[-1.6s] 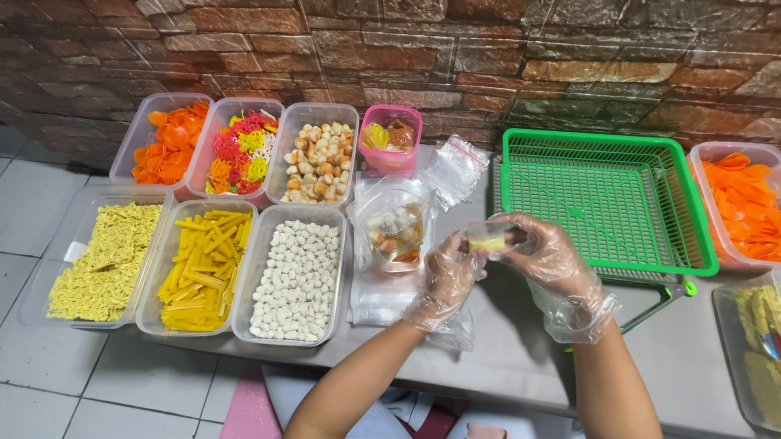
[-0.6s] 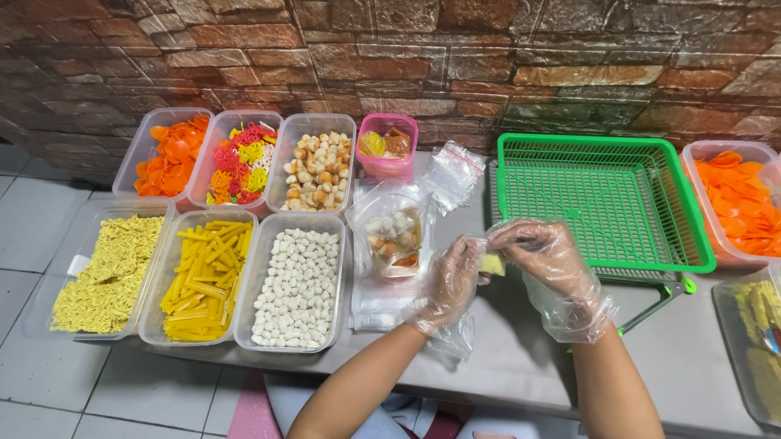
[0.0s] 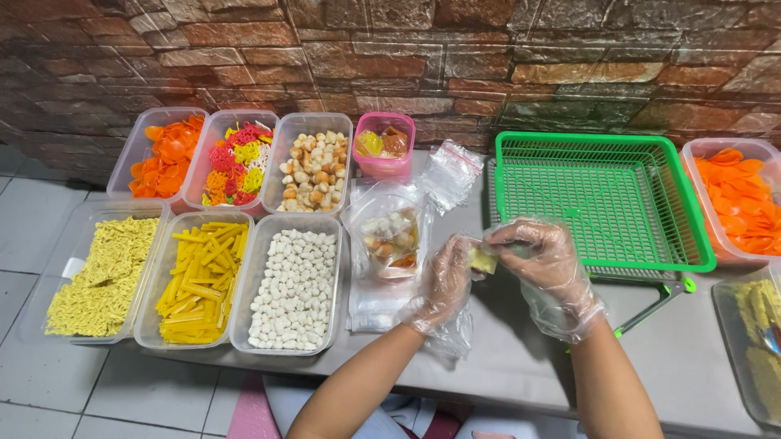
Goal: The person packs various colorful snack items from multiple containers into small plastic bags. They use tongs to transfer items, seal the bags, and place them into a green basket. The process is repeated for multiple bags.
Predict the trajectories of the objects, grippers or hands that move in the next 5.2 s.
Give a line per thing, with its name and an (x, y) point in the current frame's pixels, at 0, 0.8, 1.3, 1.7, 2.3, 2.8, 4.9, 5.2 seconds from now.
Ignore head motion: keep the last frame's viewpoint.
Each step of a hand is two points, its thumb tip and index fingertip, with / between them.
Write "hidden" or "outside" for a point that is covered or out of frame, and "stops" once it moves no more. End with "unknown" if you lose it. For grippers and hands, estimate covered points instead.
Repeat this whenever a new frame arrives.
small sachet of pale yellow seasoning: (483, 260) (480, 256) (475, 250) (477, 247) (458, 206) (383, 197) hidden hidden
left hand: (463, 241)/(477, 251) (467, 240)/(478, 252) (471, 240)/(479, 244) (464, 237)/(471, 237) (471, 292)/(469, 275) (388, 238)/(339, 188) (387, 284)/(397, 272) (336, 218)/(389, 202)
right hand: (487, 255)/(486, 243) (485, 254)/(483, 241) (481, 242)/(485, 254) (477, 255)/(476, 239) (475, 216)/(473, 202) (393, 187)/(383, 189) (367, 233)/(376, 227) (379, 220)/(400, 222)

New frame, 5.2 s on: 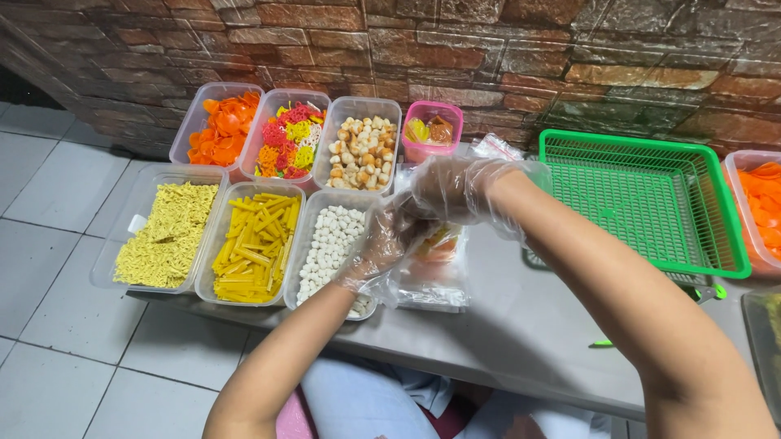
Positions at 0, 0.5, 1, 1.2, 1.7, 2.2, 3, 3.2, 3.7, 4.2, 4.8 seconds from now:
clear plastic bag of mixed snacks: (434, 238) (436, 241) (436, 237) (439, 230) (441, 217) (436, 215) (428, 219) (424, 216) (422, 216) (424, 207) (424, 207)
small sachet of orange-red seasoning: hidden hidden hidden hidden hidden hidden (469, 166) (475, 181) (482, 203) (499, 209) (499, 219)
left hand: (376, 203)/(427, 192) (403, 219)/(432, 198) (444, 240)/(441, 198) (453, 248)/(442, 198) (452, 254)/(431, 203) (462, 248)/(431, 198) (439, 214)/(405, 180) (428, 204)/(391, 174) (415, 211)/(374, 178) (488, 228)/(461, 201) (486, 217)/(484, 216)
right hand: (422, 208)/(443, 212) (445, 219)/(457, 210) (448, 206)/(433, 218) (471, 147)/(438, 155) (457, 137)/(459, 138) (456, 131)/(452, 130) (464, 161)/(467, 162) (468, 177)/(472, 178) (477, 201)/(479, 203) (490, 213)/(490, 208) (506, 231)/(512, 224)

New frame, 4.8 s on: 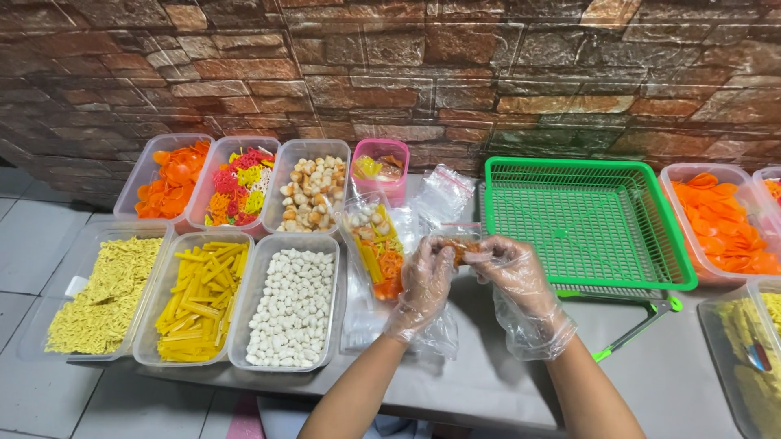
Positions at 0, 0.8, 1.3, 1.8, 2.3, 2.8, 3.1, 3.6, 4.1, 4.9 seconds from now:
small sachet of orange-red seasoning: (460, 248) (476, 267) (469, 271) (466, 266) (465, 266) (465, 266) (465, 268) (462, 270) (465, 268) (469, 262)
left hand: (448, 246)/(447, 245) (469, 252)/(468, 251) (451, 265)/(461, 249) (461, 246)/(460, 254) (450, 248)/(454, 239) (453, 258)/(456, 246) (459, 243)/(461, 254) (452, 249)/(447, 240) (463, 242)/(466, 241) (472, 247)/(472, 244)
right hand: (468, 258)/(474, 251) (477, 250)/(482, 234) (474, 258)/(474, 254) (470, 261)/(467, 247) (469, 255)/(469, 245) (471, 258)/(475, 251) (469, 258)/(471, 249) (475, 265)/(474, 254) (470, 262)/(469, 254) (468, 261)/(474, 239)

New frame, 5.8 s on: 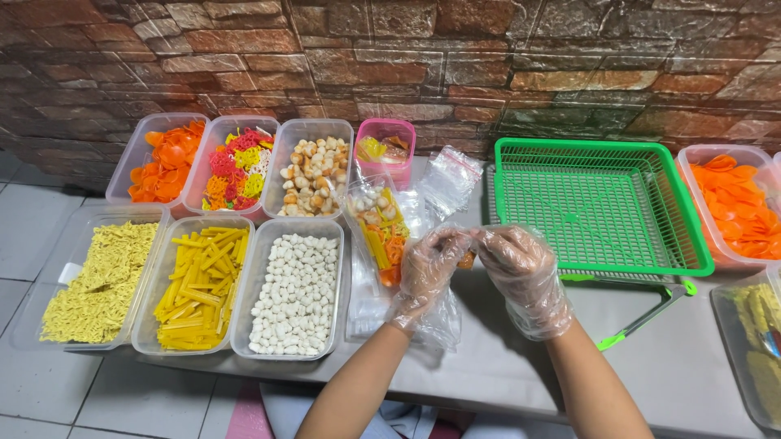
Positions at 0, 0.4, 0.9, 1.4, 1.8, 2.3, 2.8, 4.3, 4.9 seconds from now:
clear plastic bag of mixed snacks: (379, 232) (379, 232) (379, 232) (379, 232) (379, 232) (379, 232) (379, 232) (393, 245) (393, 247)
small sachet of orange-red seasoning: (467, 257) (467, 260) (462, 253) (462, 250) (457, 234) (371, 209) (372, 197) (395, 231) hidden
left hand: (467, 234)/(466, 235) (470, 236)/(464, 240) (458, 232)/(457, 232) (458, 230)/(465, 231) (453, 232)/(458, 229) (441, 255)/(438, 243) (458, 243)/(449, 239) (419, 265)/(406, 222) (418, 260)/(407, 224)
right hand: (478, 230)/(476, 238) (477, 233)/(473, 242) (464, 241)/(467, 232) (470, 236)/(466, 245) (462, 245)/(464, 232) (399, 209)/(365, 166) (389, 197)/(372, 176) (404, 216)/(397, 219) (418, 212)/(425, 222)

